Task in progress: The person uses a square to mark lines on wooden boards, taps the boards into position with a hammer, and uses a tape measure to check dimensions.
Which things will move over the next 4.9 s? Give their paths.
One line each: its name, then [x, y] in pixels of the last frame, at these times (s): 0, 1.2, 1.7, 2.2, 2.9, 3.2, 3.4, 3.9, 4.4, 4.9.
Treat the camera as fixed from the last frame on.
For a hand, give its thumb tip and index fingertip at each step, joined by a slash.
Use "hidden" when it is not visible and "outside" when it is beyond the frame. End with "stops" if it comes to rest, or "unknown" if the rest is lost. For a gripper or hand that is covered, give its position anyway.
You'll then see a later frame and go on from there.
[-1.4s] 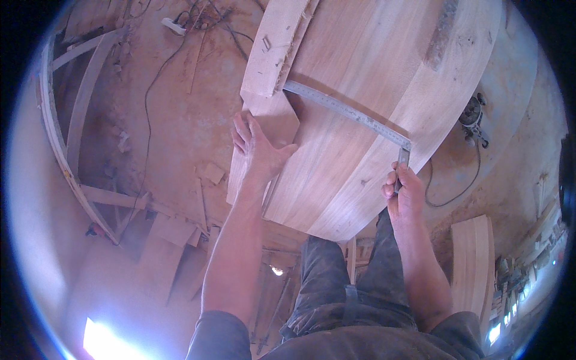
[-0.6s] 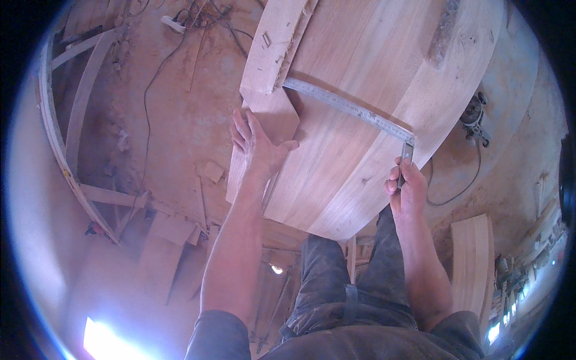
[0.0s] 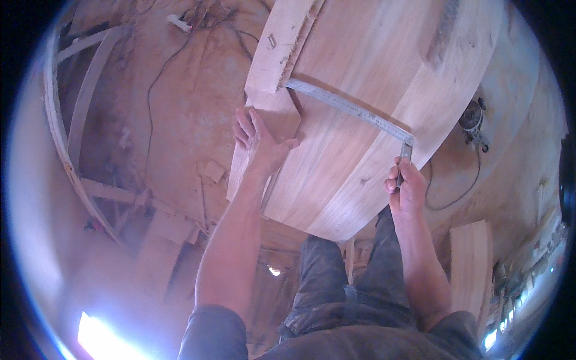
metal try square: [359, 112] [372, 172] [398, 193] [359, 167] stops
long wooden guide board with stepped end: [286, 31] hidden [291, 44] [291, 44] [295, 35] [256, 119] [258, 119] [255, 125] [252, 129] [252, 132]
left hand: [296, 143]/[247, 111] [326, 69]/[318, 40] [306, 97]/[292, 86] [293, 106]/[282, 96] [281, 183]/[279, 186] [268, 188]/[268, 182] stops
right hand: [407, 158]/[398, 160] [410, 208]/[404, 208] [442, 209]/[439, 209] [400, 86]/[401, 74] [313, 49]/[327, 25] [310, 52]/[325, 27] [312, 50]/[329, 25] [309, 55]/[326, 30] stops

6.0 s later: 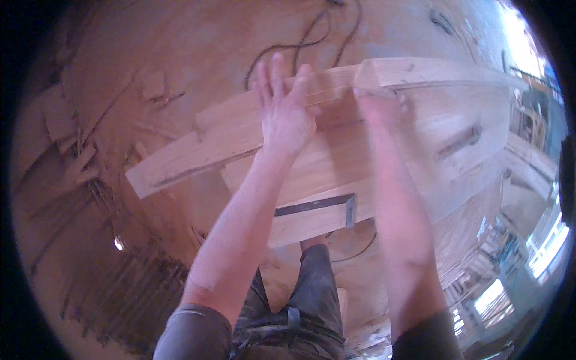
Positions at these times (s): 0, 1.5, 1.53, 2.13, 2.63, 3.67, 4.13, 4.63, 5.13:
metal try square: [320, 203] [357, 169] [356, 166] [360, 151] [361, 150] [373, 112] [349, 135] [430, 146] [468, 154]
long wooden guide board with stepped end: [400, 70] [430, 73] [430, 72] [430, 72] [429, 72] [447, 72] [477, 69] [464, 67] [456, 64]
left hand: [303, 110]/[300, 71] [305, 108]/[359, 95] [305, 107]/[358, 94] [319, 98]/[356, 93] [321, 98]/[358, 93] [312, 109]/[346, 93] [447, 77]/[451, 73] [433, 66]/[431, 41] [423, 65]/[415, 35]
right hand: [361, 92]/[384, 89] [370, 222]/[369, 217] [371, 218]/[370, 213] [376, 201]/[375, 200] [377, 199]/[377, 200] [430, 81]/[430, 72] [408, 77]/[404, 71] [420, 75]/[414, 63] [481, 172]/[479, 174]

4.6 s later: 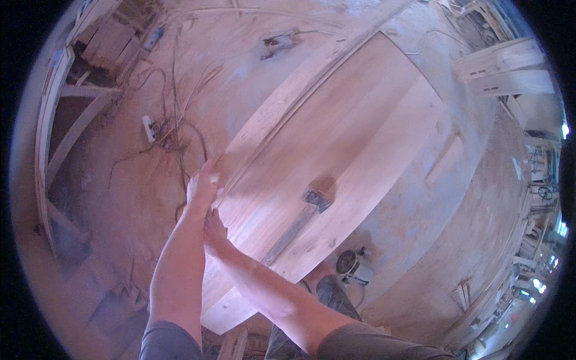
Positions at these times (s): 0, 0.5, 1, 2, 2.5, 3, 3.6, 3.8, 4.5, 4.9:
metal try square: [277, 241] [364, 193] [401, 97] [394, 81] stops
long wooden guide board with stepped end: [239, 153] [252, 141] [247, 143] [243, 139] [244, 138] [241, 146] [242, 147] [239, 150] [236, 149] [240, 146]
left hand: [221, 185]/[210, 160] [221, 186]/[205, 160] [214, 197]/[201, 180] [204, 203]/[198, 184] [208, 203]/[198, 184] [208, 203]/[204, 187] [210, 201]/[207, 187] [207, 203]/[205, 191] stops
right hand: [196, 228]/[197, 212] [387, 207]/[387, 211] [415, 125]/[413, 127] [415, 106]/[414, 111] [417, 102]/[416, 108] [416, 109]/[415, 114] stops

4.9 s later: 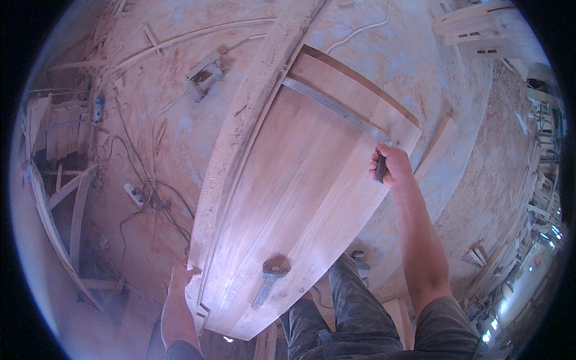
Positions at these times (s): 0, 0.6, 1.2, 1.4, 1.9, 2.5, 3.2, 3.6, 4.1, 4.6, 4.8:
metal try square: [344, 111] [344, 111] [344, 121] [320, 179] [207, 267] [233, 279] [234, 270] [227, 268] [246, 301] [238, 302] [239, 302]
long wooden guide board with stepped end: [209, 207] [211, 207] [208, 210] [206, 217] [201, 248] [212, 257] [207, 262] [206, 263] [199, 281] stops
left hand: [198, 273]/[195, 260] [199, 272]/[194, 258] [199, 270]/[194, 257] [200, 269]/[191, 254] [205, 259]/[198, 247] [212, 254]/[197, 247] [210, 302]/[195, 297] [211, 300]/[192, 295] stops
right hand: [379, 141]/[379, 150] [380, 142]/[379, 151] [379, 153]/[378, 163] [344, 201]/[348, 205] [233, 245]/[233, 238] [221, 247]/[208, 238] [221, 241]/[212, 237] [217, 245]/[212, 237] [275, 308]/[277, 307] [264, 310]/[262, 313] [263, 310]/[261, 313]

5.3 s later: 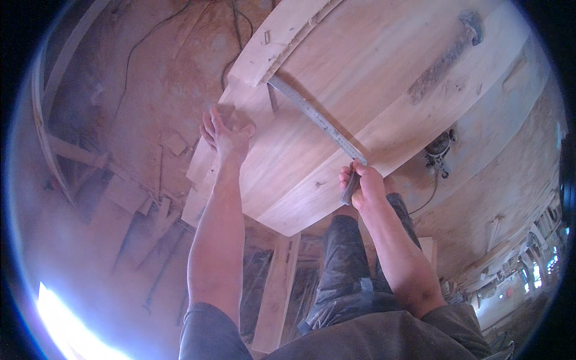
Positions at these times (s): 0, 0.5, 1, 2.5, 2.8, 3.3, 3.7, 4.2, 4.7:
metal try square: [324, 124] [327, 133] stops
hatchet-style hammer with wooden handle: [447, 58] [447, 58] [449, 51] [318, 99] [318, 101] [302, 118] [272, 149] [244, 164] [248, 153]
long wooden guide board with stepped end: [284, 25] [283, 23] [283, 23] [268, 42] [272, 42] [279, 24] stops
left hand: [251, 129]/[211, 109] [251, 130]/[211, 110] [254, 122]/[217, 107] [221, 145]/[207, 138] [212, 143]/[204, 136] [197, 153]/[191, 148] [191, 161]/[184, 156] [191, 165]/[181, 162] [193, 162]/[180, 164]
right hand: [357, 160]/[352, 166] [360, 167]/[355, 173] [429, 70]/[451, 66] [343, 123]/[344, 93] [342, 124]/[344, 94] [327, 142]/[334, 119] [299, 171]/[303, 149] [267, 175]/[265, 163] [276, 164]/[272, 146]

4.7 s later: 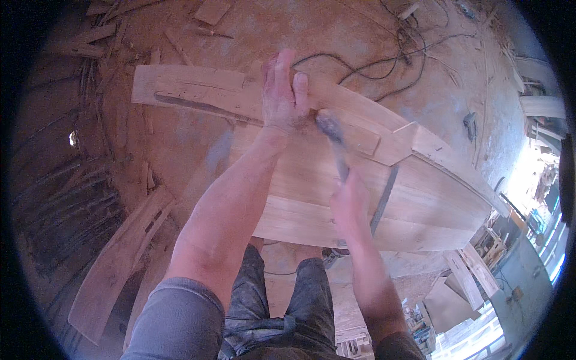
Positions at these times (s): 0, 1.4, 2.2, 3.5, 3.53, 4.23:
metal try square: [383, 202] [383, 202] [373, 232] [377, 193] stops
hatchet-style hammer with wooden handle: [338, 151] [389, 239] stops
left hand: [302, 78]/[290, 54] [333, 206]/[347, 189] [354, 272]/[360, 255] [398, 138]/[409, 104] [398, 137]/[409, 104] [401, 144]/[412, 109]
right hand: [337, 182]/[351, 170] [367, 251]/[368, 250] [349, 257]/[346, 253] [352, 229]/[351, 228] [353, 230]/[352, 228] [348, 228]/[346, 228]

